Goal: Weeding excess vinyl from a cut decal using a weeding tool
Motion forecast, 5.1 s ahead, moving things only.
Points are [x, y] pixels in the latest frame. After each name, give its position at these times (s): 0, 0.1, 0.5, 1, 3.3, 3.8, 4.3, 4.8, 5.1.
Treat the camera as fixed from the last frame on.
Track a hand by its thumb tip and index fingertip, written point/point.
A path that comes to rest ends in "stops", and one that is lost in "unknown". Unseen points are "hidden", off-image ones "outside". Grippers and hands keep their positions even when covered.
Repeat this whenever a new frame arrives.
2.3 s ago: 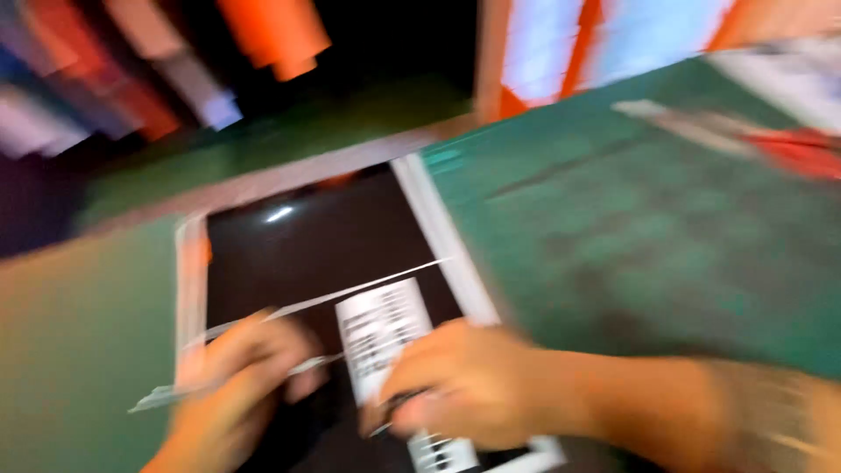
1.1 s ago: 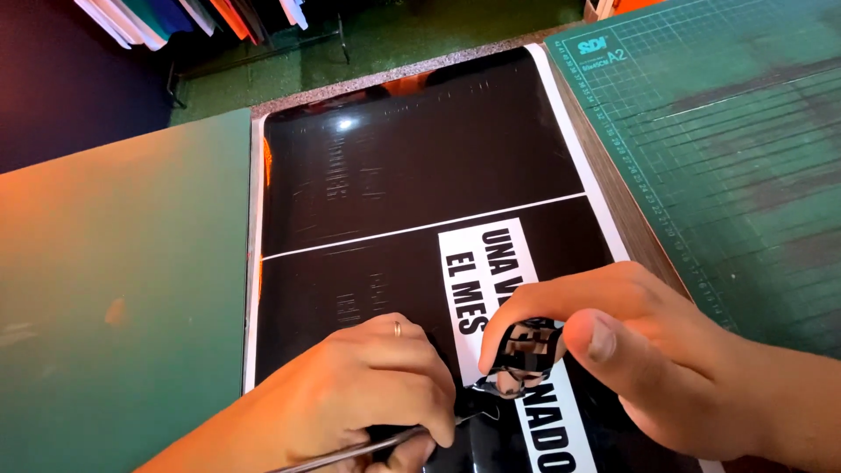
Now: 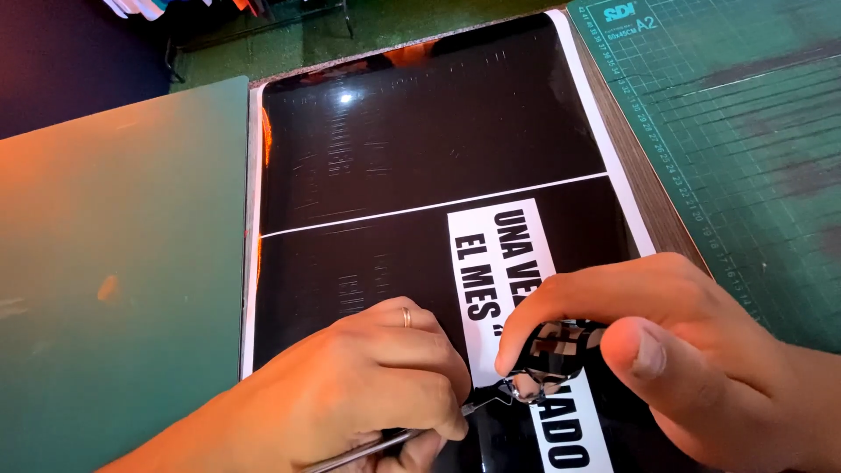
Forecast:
metal weeding hook: [394, 440] [394, 439] [387, 442] [383, 374] [383, 381] [385, 373] [388, 381] [308, 401] [341, 421]
black excess vinyl scrap: [552, 357] [551, 357] [559, 375] [514, 401] hidden hidden [570, 412] [530, 398] [556, 335]
left hand: [453, 421]/[448, 442] [452, 420]/[450, 438] [453, 419]/[446, 435] [436, 381]/[456, 389] [422, 371]/[452, 385] [426, 367]/[455, 385] [426, 377]/[458, 389] [375, 387]/[392, 411] outside
right hand: [618, 320]/[506, 385] [621, 321]/[507, 386] [630, 341]/[527, 415] [623, 450]/[608, 448] unknown

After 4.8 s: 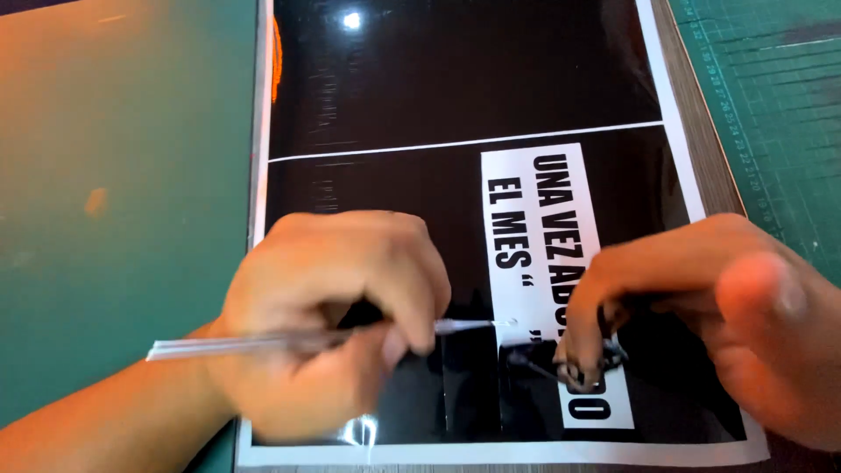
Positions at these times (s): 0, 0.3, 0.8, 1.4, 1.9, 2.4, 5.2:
metal weeding hook: [328, 339] [361, 363] [403, 396] [404, 394] [405, 389] [390, 409] [387, 372]
black excess vinyl scrap: [578, 357] [599, 296] [613, 352] [601, 325] [611, 326] [624, 375] hidden
left hand: [405, 330]/[420, 357] [485, 447]/[462, 452] [467, 382]/[448, 403] [462, 375]/[437, 406] [465, 400]/[439, 402] [459, 402]/[443, 418] [437, 369]/[442, 377]
right hand: [763, 266]/[591, 376] [629, 256]/[565, 329] [562, 343]/[572, 354] [553, 341]/[581, 343] [554, 343]/[594, 349] [570, 351]/[594, 364] unknown

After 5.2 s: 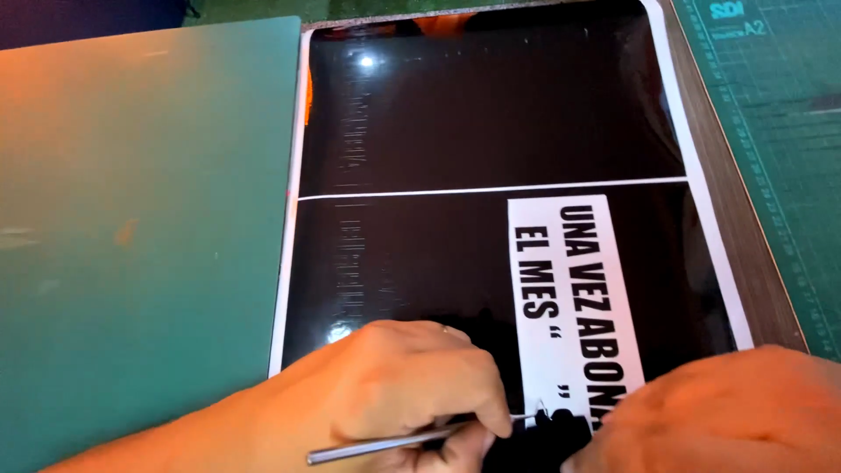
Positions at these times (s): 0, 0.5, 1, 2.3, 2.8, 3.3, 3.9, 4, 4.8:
metal weeding hook: [427, 436] [416, 455] [415, 453] [518, 457] [433, 448] [425, 471] [425, 460] [424, 462] [414, 468]
black excess vinyl scrap: hidden hidden [574, 441] [666, 443] outside [649, 468] outside [586, 433] [568, 451]
left hand: [480, 437]/[482, 442] [474, 451]/[443, 457] [467, 447]/[454, 465] outside [498, 445]/[489, 455] outside [488, 456]/[483, 471] [488, 458]/outside [484, 452]/outside

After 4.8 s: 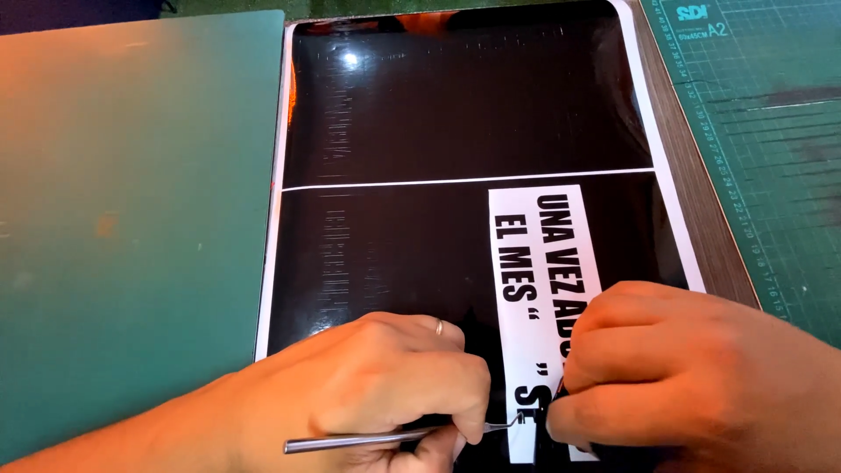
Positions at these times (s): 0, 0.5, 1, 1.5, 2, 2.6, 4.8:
metal weeding hook: [401, 436] [403, 434] [399, 419] [505, 426] [511, 419] [511, 430] [427, 422]
black excess vinyl scrap: [548, 420] [558, 415] [596, 448] [587, 363] [598, 373] [569, 368] hidden
left hand: [468, 419]/[457, 442] [470, 425]/[457, 442] [449, 409]/[456, 419] [498, 451]/[461, 450] [501, 447]/[481, 446] [508, 451]/[472, 455] [476, 413]/[451, 433]
right hand: [590, 447]/[563, 434] [590, 448]/[586, 442] [616, 421]/[537, 422] [637, 396]/[508, 319] [652, 400]/[516, 309] [599, 409]/[513, 289] unknown

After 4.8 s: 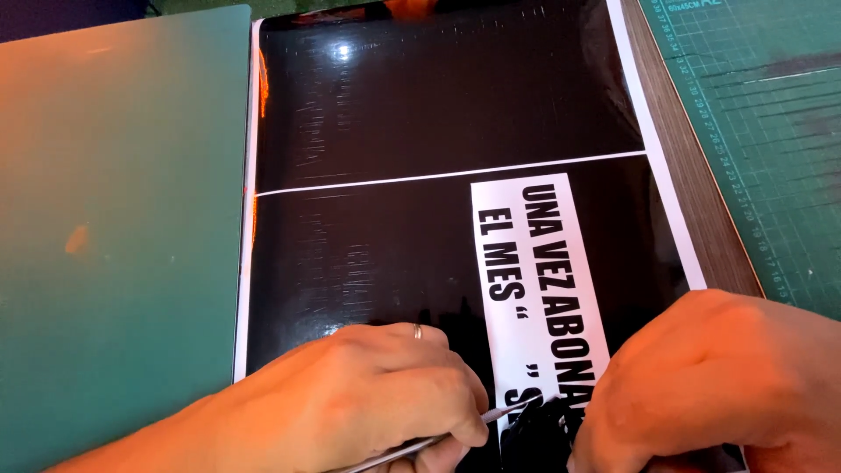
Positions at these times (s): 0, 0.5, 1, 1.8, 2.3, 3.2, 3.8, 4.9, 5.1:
metal weeding hook: [414, 447] [420, 446] [429, 446] [432, 446] [430, 448] [423, 436] [541, 414] [407, 452] [406, 455]
black excess vinyl scrap: hidden hidden [553, 437] [552, 436] [557, 435] [551, 441] [569, 447] [556, 446] [554, 443]
left hand: [467, 434]/[440, 457] [463, 433]/[435, 457] [472, 444]/[440, 460] [468, 440]/[433, 461] [473, 436]/[436, 457] [470, 428]/[463, 440] outside/[523, 453] [476, 451]/[478, 466] [479, 451]/[479, 468]

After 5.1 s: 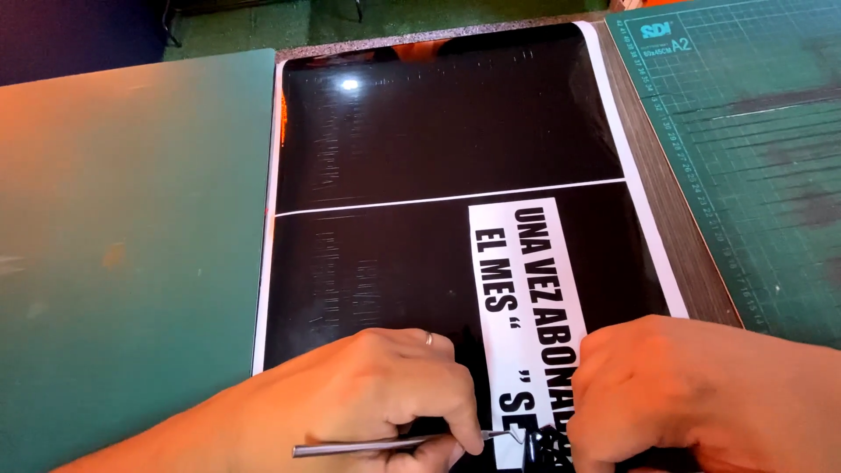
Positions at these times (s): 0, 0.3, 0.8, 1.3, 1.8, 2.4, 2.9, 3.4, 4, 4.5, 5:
metal weeding hook: [405, 441] [410, 419] [415, 375] [404, 410] [419, 400] [415, 396] [418, 403] [523, 465] outside outside outside
black excess vinyl scrap: [545, 448] [550, 444] [543, 430] [557, 436] [559, 443] [562, 443] [582, 460] outside hidden outside outside
left hand: [469, 438]/[469, 453] [451, 426]/[470, 440] [458, 398]/[474, 413] [448, 419]/[471, 431] [453, 411]/[487, 424] [467, 400]/[499, 412] [460, 404]/[488, 425] outside outside outside outside
right hand: [656, 454]/[643, 447] [660, 472]/[650, 466] [615, 457]/outside [624, 464]/outside [613, 471]/outside outside/[711, 440] outside/[707, 471] outside unknown

